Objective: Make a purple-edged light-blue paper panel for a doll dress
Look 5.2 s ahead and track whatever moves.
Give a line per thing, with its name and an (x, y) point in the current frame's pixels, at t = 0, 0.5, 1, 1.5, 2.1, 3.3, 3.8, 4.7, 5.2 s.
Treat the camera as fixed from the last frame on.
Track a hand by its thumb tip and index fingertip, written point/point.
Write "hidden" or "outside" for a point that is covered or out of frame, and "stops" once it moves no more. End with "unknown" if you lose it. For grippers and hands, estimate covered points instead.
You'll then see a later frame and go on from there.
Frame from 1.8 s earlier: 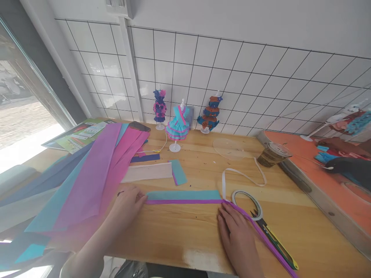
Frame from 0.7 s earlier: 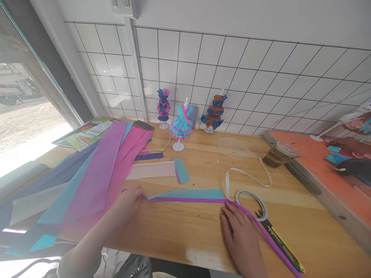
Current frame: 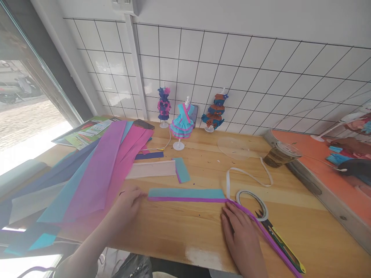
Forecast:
left hand: (138, 198)/(148, 197) (138, 200)/(146, 200) (146, 195)/(147, 200) (151, 193)/(150, 197) (150, 195)/(150, 199) (149, 196)/(148, 201) (152, 200)/(150, 206) (155, 202)/(157, 190) (156, 202)/(155, 193)
right hand: (223, 219)/(222, 209) (223, 219)/(222, 210) (223, 219)/(222, 209) (223, 219)/(222, 209) (223, 219)/(222, 209) (224, 218)/(222, 209) (226, 218)/(223, 208) (285, 244)/(281, 236) (280, 247)/(279, 237)

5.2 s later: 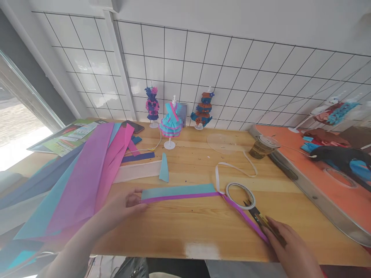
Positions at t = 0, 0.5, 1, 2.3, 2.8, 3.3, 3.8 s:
light-blue paper panel with purple edge: (180, 192) (178, 191) (182, 196) (190, 191) (190, 185) (188, 183) (184, 185)
black and yellow thread snips: (265, 224) (294, 225) (250, 223) (231, 235) (230, 232) (225, 212) (224, 204)
left hand: (148, 203)/(147, 194) (149, 199)/(145, 197) (156, 207)/(148, 194) (174, 197)/(161, 187) (175, 187)/(163, 177) (172, 181)/(160, 172) (168, 184)/(157, 175)
right hand: (265, 230)/(265, 221) (294, 231)/(293, 229) (245, 222)/(243, 219) (230, 222)/(218, 226) (230, 222)/(217, 223) (229, 206)/(217, 201) (228, 198)/(220, 194)

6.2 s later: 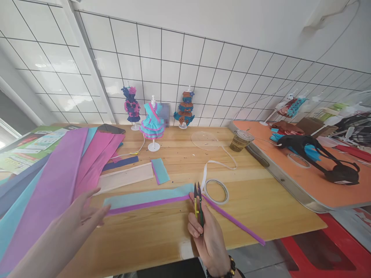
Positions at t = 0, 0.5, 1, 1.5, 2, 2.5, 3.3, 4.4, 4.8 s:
light-blue paper panel with purple edge: (150, 199) (143, 216) (149, 216) (152, 200) (141, 207) (137, 196) (132, 195) (127, 200) (125, 200)
narrow purple paper strip: (233, 220) (226, 221) (228, 224) (230, 228) (221, 224) (214, 223) (208, 222) stops
black and yellow thread snips: (199, 205) (189, 210) (197, 212) (203, 223) (199, 224) (183, 232) (175, 228) (174, 221) (173, 222)
left hand: (107, 203)/(99, 191) (167, 227)/(165, 222) (184, 205)/(182, 224) (186, 205)/(187, 210) (167, 201)/(167, 200) (160, 200)/(162, 197) (155, 198)/(159, 195) stops
right hand: (204, 200)/(196, 196) (195, 203)/(187, 200) (201, 204)/(187, 201) (203, 210)/(188, 209) (201, 212)/(188, 212) (186, 218)/(175, 221) (180, 216)/(173, 225) (178, 209)/(174, 218) (177, 210)/(174, 220)

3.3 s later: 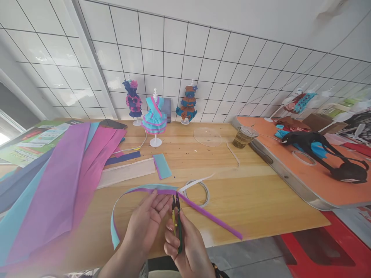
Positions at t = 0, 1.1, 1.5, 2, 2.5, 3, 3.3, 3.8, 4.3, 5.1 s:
light-blue paper panel with purple edge: (134, 189) (130, 193) (127, 194) (118, 183) (115, 179) (114, 178) (114, 179) (113, 178) (109, 180) (132, 186)
narrow purple paper strip: (210, 216) (210, 217) (210, 217) (218, 218) (218, 218) (218, 218) (218, 218) (218, 218) (193, 211) (180, 233)
black and yellow thread snips: (177, 222) (176, 215) (176, 216) (179, 228) (192, 202) (182, 189) (182, 186) (243, 184) (250, 188) (250, 188)
left hand: (157, 192)/(161, 189) (156, 194)/(162, 189) (156, 193)/(161, 189) (147, 188)/(149, 178) (147, 186)/(146, 173) (145, 187)/(146, 177) (143, 187)/(146, 179) (141, 187)/(143, 177) (145, 185)/(146, 179) (148, 200)/(153, 189)
right hand: (182, 210)/(175, 218) (180, 204)/(176, 212) (179, 204)/(176, 214) (185, 215)/(168, 219) (198, 207)/(195, 205) (185, 193)/(185, 195) (187, 189)/(187, 190) (242, 186)/(246, 183) (200, 220)/(199, 224) (171, 198)/(164, 185)

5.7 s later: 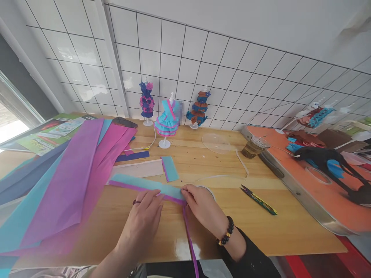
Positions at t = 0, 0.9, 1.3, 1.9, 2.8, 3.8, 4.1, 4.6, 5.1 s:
light-blue paper panel with purple edge: (147, 187) (155, 194) stops
narrow purple paper strip: (190, 238) (190, 238) (190, 238) (207, 214) (191, 215) hidden hidden hidden hidden
black and yellow thread snips: (259, 201) (259, 201) (259, 201) (259, 201) (259, 201) (259, 201) (253, 195) (253, 192) (224, 195)
roll of white double-sided tape: (204, 198) (204, 199) (232, 195) (233, 199) stops
white tape backing strip: (221, 176) (221, 176) (221, 176) (221, 176) (221, 176) (221, 176) (221, 176) (221, 179) (213, 190)
left hand: (159, 206)/(166, 197) (151, 206)/(162, 202) (178, 202)/(180, 203) (195, 215)/(194, 222) (177, 217)/(178, 228) (153, 170)/(154, 167) (201, 198)/(197, 202) (205, 196)/(203, 196) (202, 192)/(205, 194)
right hand: (184, 190)/(183, 201) (207, 212)/(202, 212) (234, 207)/(232, 208) (237, 213)/(235, 210) (237, 213)/(234, 210) (223, 203)/(221, 205) (245, 203)/(241, 200) (264, 202)/(254, 194) (224, 195)/(230, 199)

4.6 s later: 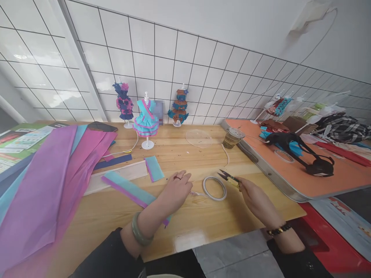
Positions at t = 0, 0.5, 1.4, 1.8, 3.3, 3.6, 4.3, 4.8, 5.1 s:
light-blue paper panel with purple edge: (135, 194) (135, 194) (135, 194) (135, 194) (135, 194) (139, 199) (135, 198) (148, 216) (164, 204)
black and yellow thread snips: (232, 179) (206, 186) (200, 183) (242, 182) (238, 189) stops
white tape backing strip: (204, 171) (197, 183) (191, 185) (173, 179) hidden hidden hidden hidden hidden
left hand: (189, 190)/(188, 191) (186, 186)/(189, 188) (183, 182)/(186, 184) (163, 176)/(164, 180) unknown
right hand: (241, 186)/(233, 181) (205, 186)/(211, 189) (202, 182)/(209, 186) (241, 183)/(244, 184) (153, 221)/(155, 233) (171, 212)/(166, 210) (165, 209)/(161, 215) (174, 218)/(172, 224) (201, 201)/(199, 204)

